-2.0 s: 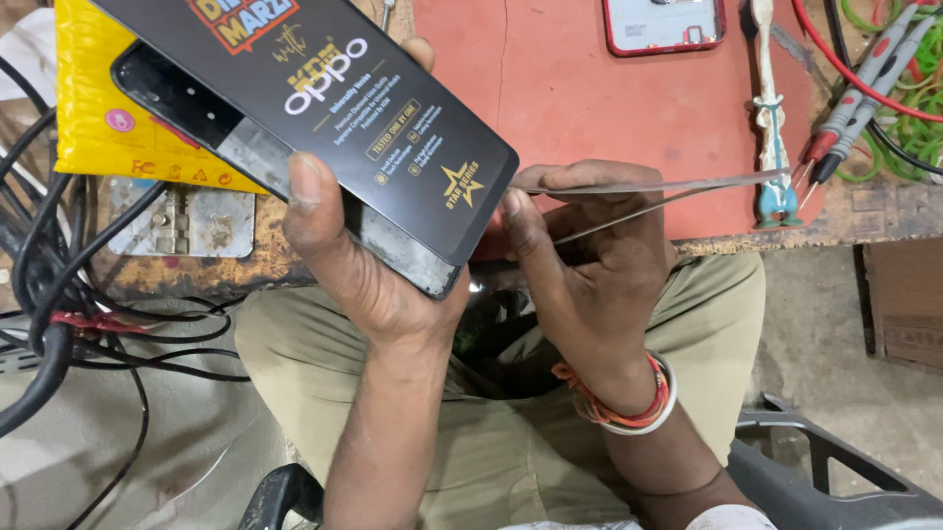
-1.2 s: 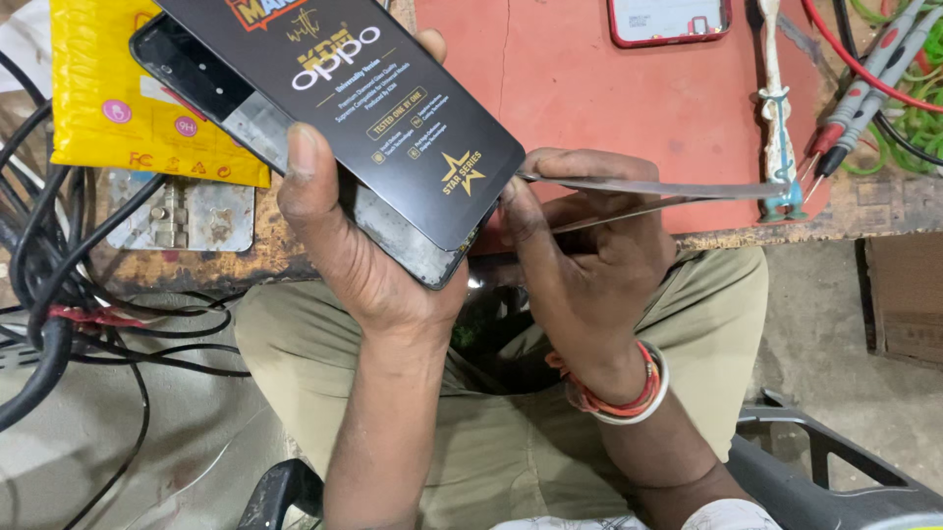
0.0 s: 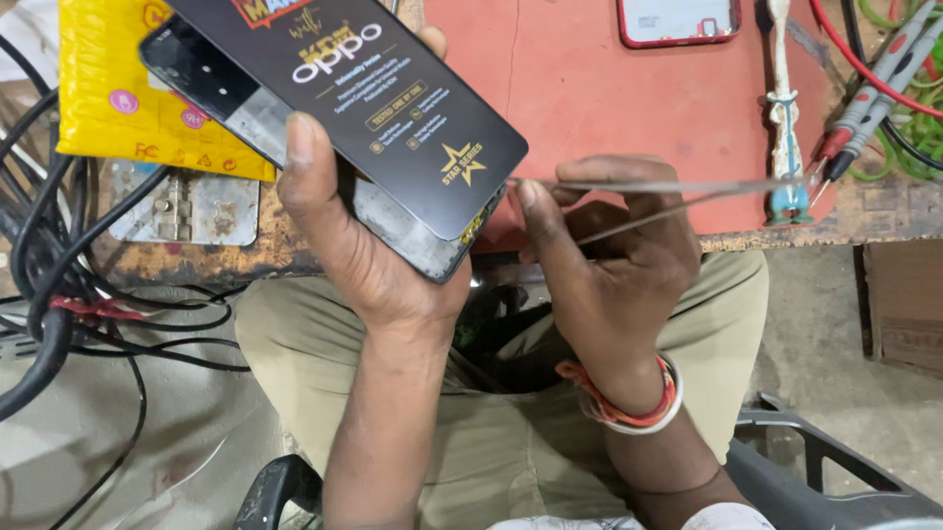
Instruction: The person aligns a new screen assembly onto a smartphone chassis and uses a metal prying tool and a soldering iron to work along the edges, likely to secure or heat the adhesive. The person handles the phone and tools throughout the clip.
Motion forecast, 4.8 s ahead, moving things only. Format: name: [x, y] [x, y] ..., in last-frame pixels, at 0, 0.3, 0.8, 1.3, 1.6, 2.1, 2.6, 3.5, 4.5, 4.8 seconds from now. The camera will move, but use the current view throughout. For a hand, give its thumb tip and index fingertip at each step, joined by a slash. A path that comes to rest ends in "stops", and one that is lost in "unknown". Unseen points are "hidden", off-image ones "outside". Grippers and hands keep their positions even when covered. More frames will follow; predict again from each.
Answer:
smartphone chassis with black Oppo screen assembly: [339, 77] [345, 73] [345, 77] [352, 90] [354, 91] [314, 95] [323, 93] [333, 99] [339, 90] [328, 103]
metal tweezers: [660, 193] [671, 165] [680, 177] [675, 198] [653, 228] [609, 313] [640, 251] [631, 260] [627, 295] [652, 310]
left hand: [299, 142]/[360, 67] [301, 141]/[371, 64] [323, 156]/[389, 75] [337, 182]/[383, 72] [348, 183]/[389, 79] [306, 203]/[355, 79] [293, 199]/[364, 131] [301, 198]/[377, 152] [309, 191]/[377, 146] [301, 197]/[371, 149]
right hand: [531, 185]/[576, 162] [523, 169]/[563, 154] [534, 188]/[576, 169] [528, 220]/[570, 199] [512, 264]/[548, 233] [469, 298]/[510, 272] [507, 282]/[560, 261] [490, 285]/[534, 268] [480, 301]/[522, 271] [498, 295]/[540, 269]

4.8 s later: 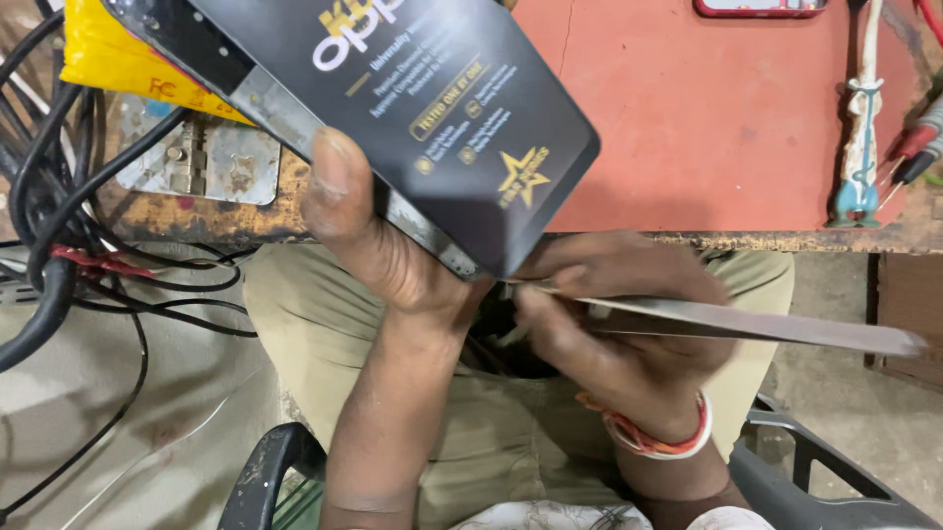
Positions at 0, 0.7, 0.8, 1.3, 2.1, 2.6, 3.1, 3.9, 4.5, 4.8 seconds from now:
smartphone chassis with black Oppo screen assembly: [365, 56] [347, 87] [358, 87] [373, 78] [359, 85] [354, 69] [460, 99] [580, 151] [473, 435] [469, 474]
metal tweezers: [715, 319] [733, 254] [729, 255] [724, 260] [763, 147] [768, 133] [772, 134] [762, 134] [779, 154] [772, 142]
left hand: [330, 164]/[408, 114] [407, 208]/[405, 132] [412, 215]/[408, 131] [418, 202]/[425, 129] [420, 221]/[441, 65] [417, 215]/[435, 56] [393, 253]/[508, 25] [492, 240]/[659, 103] [351, 497]/[508, 207] [281, 490]/[451, 193]
right hand: [536, 287]/[590, 263] [550, 263]/[601, 248] [549, 264]/[599, 245] [553, 254]/[599, 236] [740, 191]/[785, 145] [721, 181]/[798, 126] [726, 176]/[810, 126] [725, 178]/[808, 129] [717, 185]/[829, 134] [730, 203]/[814, 141]

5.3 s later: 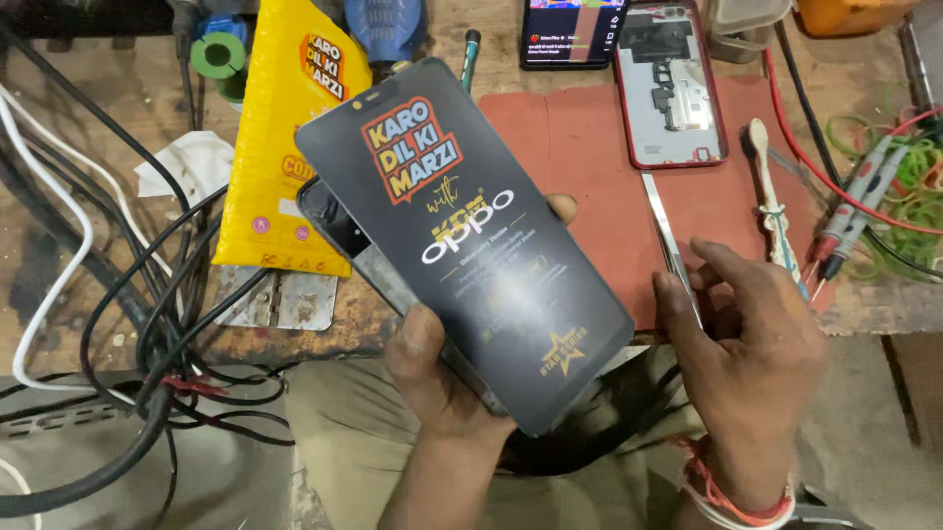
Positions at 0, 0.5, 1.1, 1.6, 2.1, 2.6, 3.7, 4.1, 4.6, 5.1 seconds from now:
smartphone chassis with black Oppo screen assembly: [466, 244] [486, 226] [490, 235] [491, 234] [494, 238] stops
left hand: [418, 317]/[500, 211] [436, 279]/[513, 198] [448, 294]/[518, 204] [450, 299]/[521, 203] [454, 301]/[521, 203] [459, 304]/[529, 213] stops
right hand: [664, 275]/[701, 247] [684, 275]/[718, 247] stops

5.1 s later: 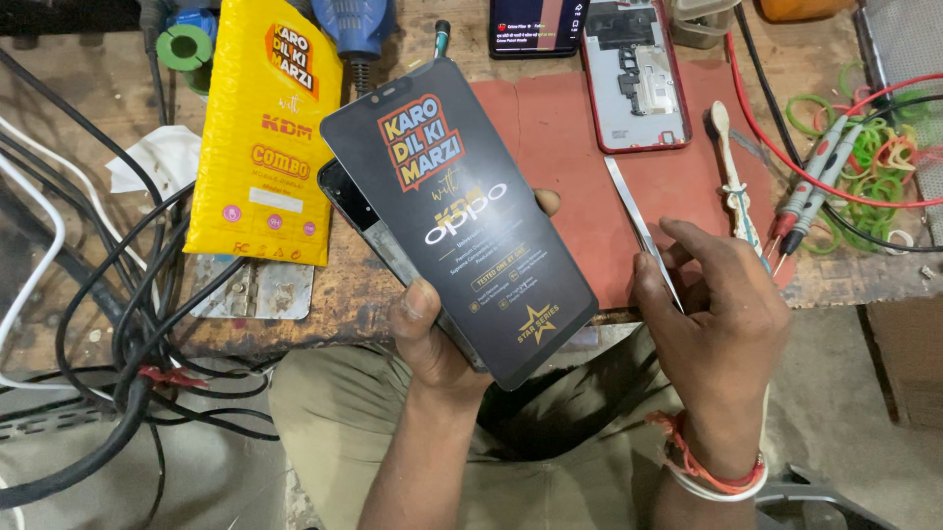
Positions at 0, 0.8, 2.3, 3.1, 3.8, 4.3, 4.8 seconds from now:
smartphone chassis with black Oppo screen assembly: [460, 225] [460, 228] [508, 268] stops
left hand: [419, 294]/[494, 200] [423, 294]/[491, 203] [443, 343]/[561, 250] [450, 338]/[570, 245] stops

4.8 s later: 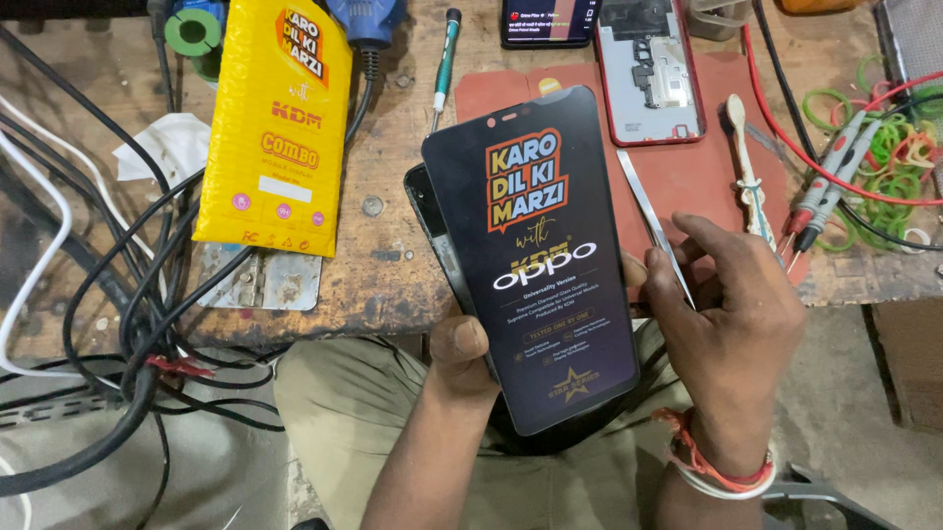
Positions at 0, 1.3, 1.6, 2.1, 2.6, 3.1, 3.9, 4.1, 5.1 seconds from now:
smartphone chassis with black Oppo screen assembly: [533, 261] [531, 262] [532, 262] [521, 258] [507, 256] [492, 252] [427, 229] [419, 224] [394, 228]
grey multimeter probe with black tip and cable: [841, 181] [841, 181] [841, 181] [841, 181] [841, 181] [854, 170] [836, 161] [889, 188] [734, 292]
left hand: [473, 334]/[584, 237] [472, 337]/[582, 236] [474, 338]/[584, 237] [474, 332]/[528, 238] [461, 342]/[545, 219] [447, 341]/[553, 239] [452, 300]/[443, 188] [454, 286]/[445, 191] [458, 288]/[385, 236]
right hand: [657, 251]/[685, 218] [657, 252]/[686, 225] [659, 252]/[688, 218] [658, 241]/[697, 210] [904, 246]/[914, 240] [810, 214]/[825, 218] [840, 215]/[828, 204] [890, 224]/[876, 207] [588, 297]/[606, 265]

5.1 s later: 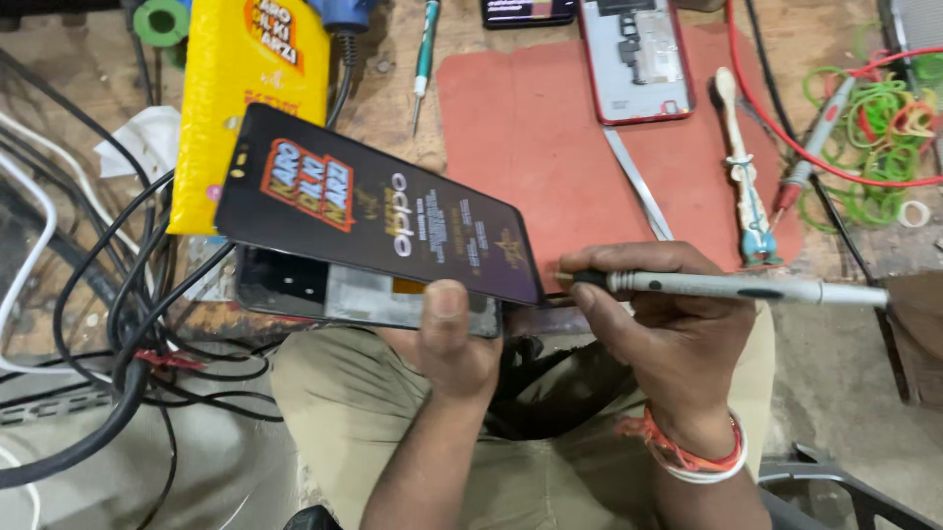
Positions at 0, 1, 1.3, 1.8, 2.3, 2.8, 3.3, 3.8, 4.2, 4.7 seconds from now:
smartphone chassis with black Oppo screen assembly: [383, 224] [403, 209] [406, 210] [407, 210] [405, 210] [410, 197] [412, 198] [412, 199] [416, 200] [408, 196]
grey multimeter probe with black tip and cable: [722, 286] [659, 264] [639, 269] [627, 270] [628, 241] [634, 263] [632, 267] [635, 273] [639, 278] [649, 268]
left hand: [448, 283]/[377, 231] [474, 261]/[392, 183] [475, 260]/[391, 183] [478, 262]/[391, 182] [477, 259]/[379, 186] [478, 255]/[360, 186] [482, 257]/[353, 194] [485, 259]/[348, 195] [485, 262]/[346, 192] [481, 256]/[358, 187]
right hand: [581, 289]/[600, 255] [564, 266]/[564, 240] [549, 264]/[550, 239] [542, 264]/[541, 234] [548, 253]/[547, 236] [544, 265]/[549, 243] [545, 266]/[548, 246] [543, 272]/[548, 248] [546, 277]/[551, 253] [558, 266]/[566, 245]

